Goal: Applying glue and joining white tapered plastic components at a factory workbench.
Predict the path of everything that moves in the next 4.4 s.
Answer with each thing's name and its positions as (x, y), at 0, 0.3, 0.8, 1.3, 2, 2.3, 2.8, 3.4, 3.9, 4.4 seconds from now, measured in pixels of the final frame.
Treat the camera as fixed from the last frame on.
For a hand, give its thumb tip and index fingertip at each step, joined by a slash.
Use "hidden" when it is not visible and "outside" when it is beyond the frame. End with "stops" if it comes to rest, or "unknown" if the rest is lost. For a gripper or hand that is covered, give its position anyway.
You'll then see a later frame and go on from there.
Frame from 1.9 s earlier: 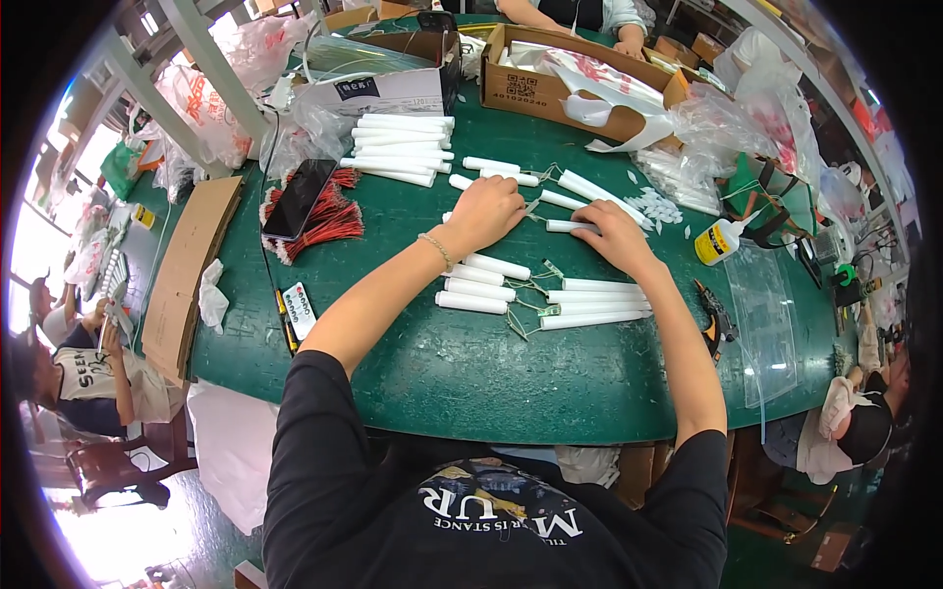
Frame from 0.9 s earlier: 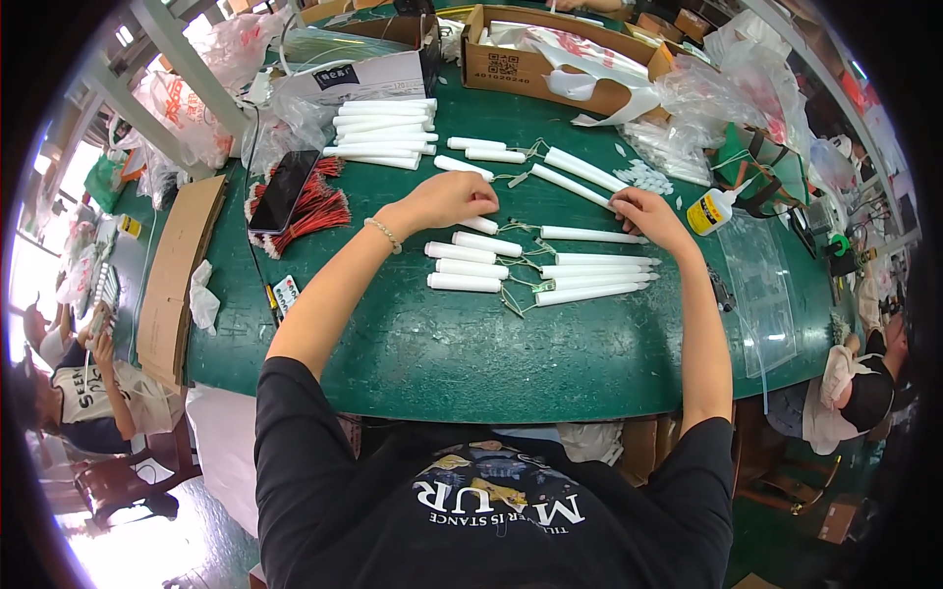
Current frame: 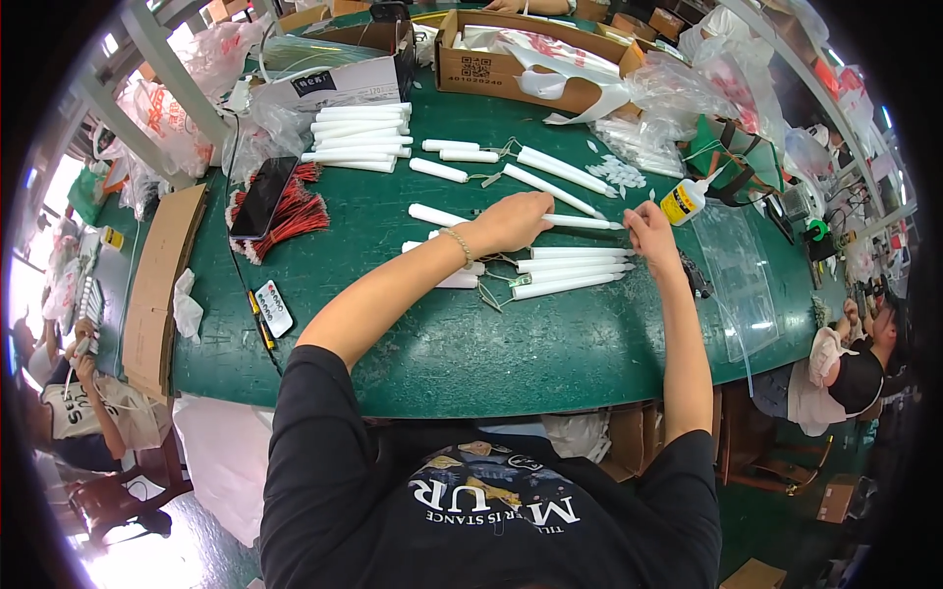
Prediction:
long white tapered candle tube: (575, 222) (567, 221) (565, 235) (570, 220) (571, 223) (565, 236) (548, 234) stops
long white tapered candle tube: (554, 190) (554, 190) (554, 190) (554, 190) (554, 190) (554, 190) (558, 191) (562, 222) stops
long white tapered candle tube: (564, 174) (564, 174) (564, 174) (564, 174) (564, 174) (564, 174) (564, 174) (554, 169) (551, 169) (556, 202)
long white tapered candle tube: (569, 169) (569, 169) (569, 169) (569, 169) (569, 169) (569, 169) (569, 169) (557, 162) (553, 162) (558, 194)
short white plastic tube: (439, 171) (439, 171) (439, 171) (439, 171) (439, 171) (439, 171) (442, 177) (446, 210) stops
short white plastic tube: (469, 156) (469, 156) (469, 156) (469, 156) (469, 156) (469, 156) (469, 156) (476, 157) (463, 151) (456, 196)
short white plastic tube: (451, 146) (451, 146) (451, 146) (451, 146) (451, 146) (451, 146) (451, 146) (463, 142) (471, 140) (469, 187)
left hand: (549, 227)/(545, 216) (540, 225)/(536, 215) (543, 238)/(541, 229) (545, 223)/(539, 217) (542, 224)/(538, 220) (538, 226)/(536, 223) (442, 183)/(445, 168) (471, 167)/(472, 152) (461, 139)/(467, 134) (471, 184)/(472, 182)
right hand: (622, 213)/(627, 220) (657, 200)/(658, 207) (694, 181)/(691, 182) (618, 227)/(608, 212) (688, 219)/(692, 217) (696, 211)/(692, 199) (569, 201)/(568, 185) (560, 173)/(564, 158) (551, 177)/(556, 162) (558, 205)/(550, 185)

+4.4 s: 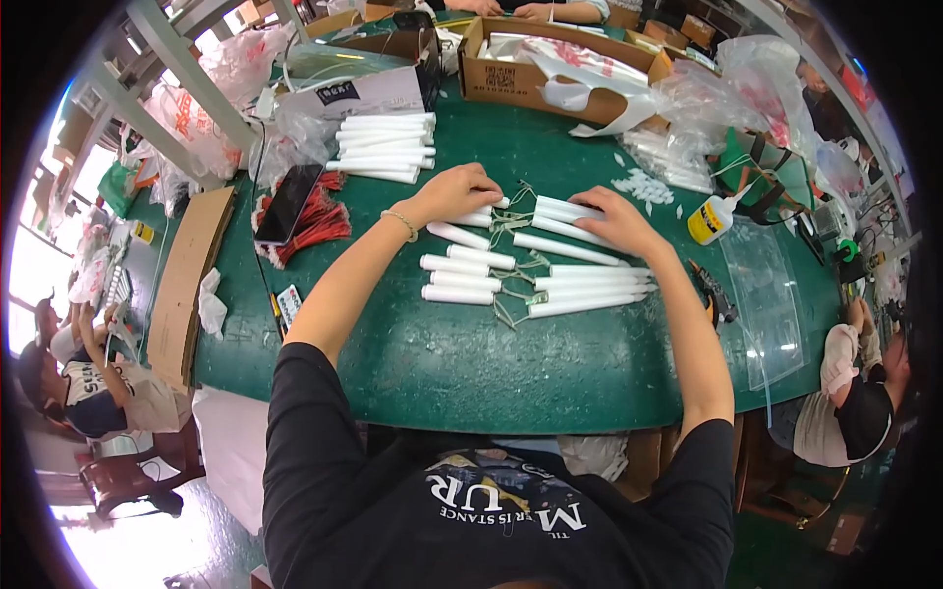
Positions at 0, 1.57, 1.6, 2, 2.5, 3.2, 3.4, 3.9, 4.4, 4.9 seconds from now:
long white tapered candle tube: (585, 305) (583, 316) (583, 317) (580, 321) (574, 330) (568, 332) (564, 331) (557, 350) stops
long white tapered candle tube: (597, 293) (597, 293) (597, 293) (597, 293) (597, 293) (597, 293) (597, 293) (597, 293) (587, 308) (572, 323)
long white tapered candle tube: (578, 219) (590, 240) stops
long white tapered candle tube: (581, 211) (587, 235) stops
short white plastic tube: (458, 294) (440, 317) (440, 316) (441, 315) (447, 319) (469, 322) (463, 321) (428, 324) (432, 332) (432, 332)
short white plastic tube: (466, 281) (466, 281) (466, 281) (466, 281) (466, 281) (466, 281) (466, 281) (466, 281) (455, 290) (449, 293)
short white plastic tube: (477, 211) (461, 236) stops
short white plastic tube: (491, 202) (468, 220) stops
left hand: (493, 198)/(495, 195) (508, 328)/(503, 324) (509, 329)/(504, 325) (510, 328)/(506, 325) (512, 340)/(510, 336) (518, 358)/(517, 334) (518, 353)/(519, 331) (500, 329)/(503, 318) (524, 300)/(520, 297) (525, 303)/(523, 304)
right hand: (581, 222)/(574, 201) (550, 326)/(555, 309) (550, 327)/(555, 310) (547, 330)/(554, 314) (538, 337)/(543, 320) (534, 339)/(538, 323) (529, 337)/(532, 322) (523, 349)/(527, 335) (561, 305)/(563, 288) (543, 313)/(547, 294)

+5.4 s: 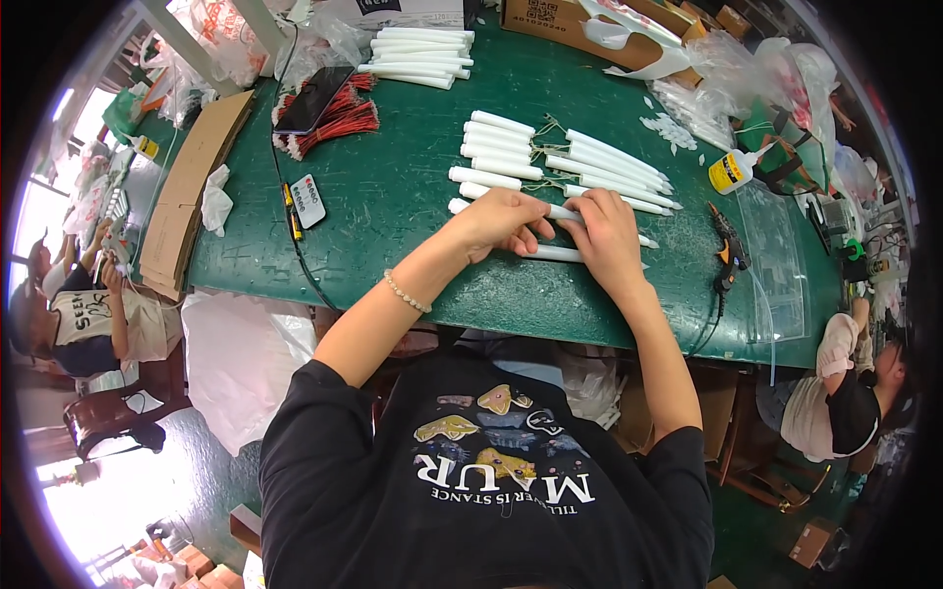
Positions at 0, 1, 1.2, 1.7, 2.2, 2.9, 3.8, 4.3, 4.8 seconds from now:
long white tapered candle tube: (626, 202) (613, 205) (611, 207) (603, 213) (601, 212) (589, 212) stops
short white plastic tube: (507, 168) (507, 168) (507, 168) (507, 168) (507, 168) (493, 160) stops
left hand: (549, 204)/(550, 222) (546, 187)/(544, 187) (548, 192)/(543, 192) (546, 196)/(545, 183) (543, 187)/(544, 186) (555, 177)/(552, 173) (550, 191)/(549, 180) stops
right hand: (564, 223)/(570, 207) (581, 203)/(586, 187) (575, 206)/(582, 191) (566, 211)/(573, 194) (566, 211)/(572, 194) (596, 191)/(602, 177) (586, 197)/(593, 185) stops

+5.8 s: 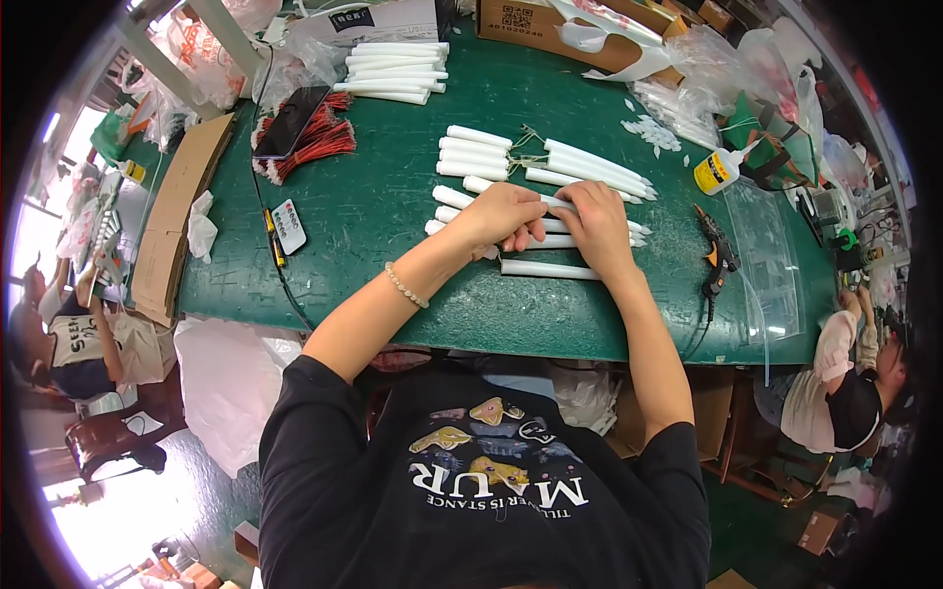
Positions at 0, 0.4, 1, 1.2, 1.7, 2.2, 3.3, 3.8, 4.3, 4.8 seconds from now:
long white tapered candle tube: (592, 215) (584, 218) (569, 216) stops
long white tapered candle tube: (566, 180) (566, 180) (575, 178) (570, 187) (576, 198) (577, 197) (576, 195) (573, 197) stops
short white plastic tube: (480, 186) (515, 199) stops
short white plastic tube: (471, 171) (471, 171) (446, 164) (447, 161) (451, 161) (453, 163) (458, 162) stops
left hand: (544, 204)/(549, 217) (525, 180)/(515, 178) (518, 152)/(516, 151) (519, 149)/(516, 147) (521, 185)/(526, 177) (523, 184)/(522, 179) (528, 181)/(522, 179) (522, 180)/(522, 167) (520, 185)/(515, 185) (523, 182)/(515, 197)
right hand: (557, 210)/(563, 197) (554, 211)/(556, 201) (571, 182)/(580, 173) (565, 192)/(573, 181) (574, 202)/(580, 191) (576, 202)/(580, 191) (574, 200)/(579, 188) (570, 201)/(574, 189) (570, 201)/(573, 187) (566, 204)/(567, 193)

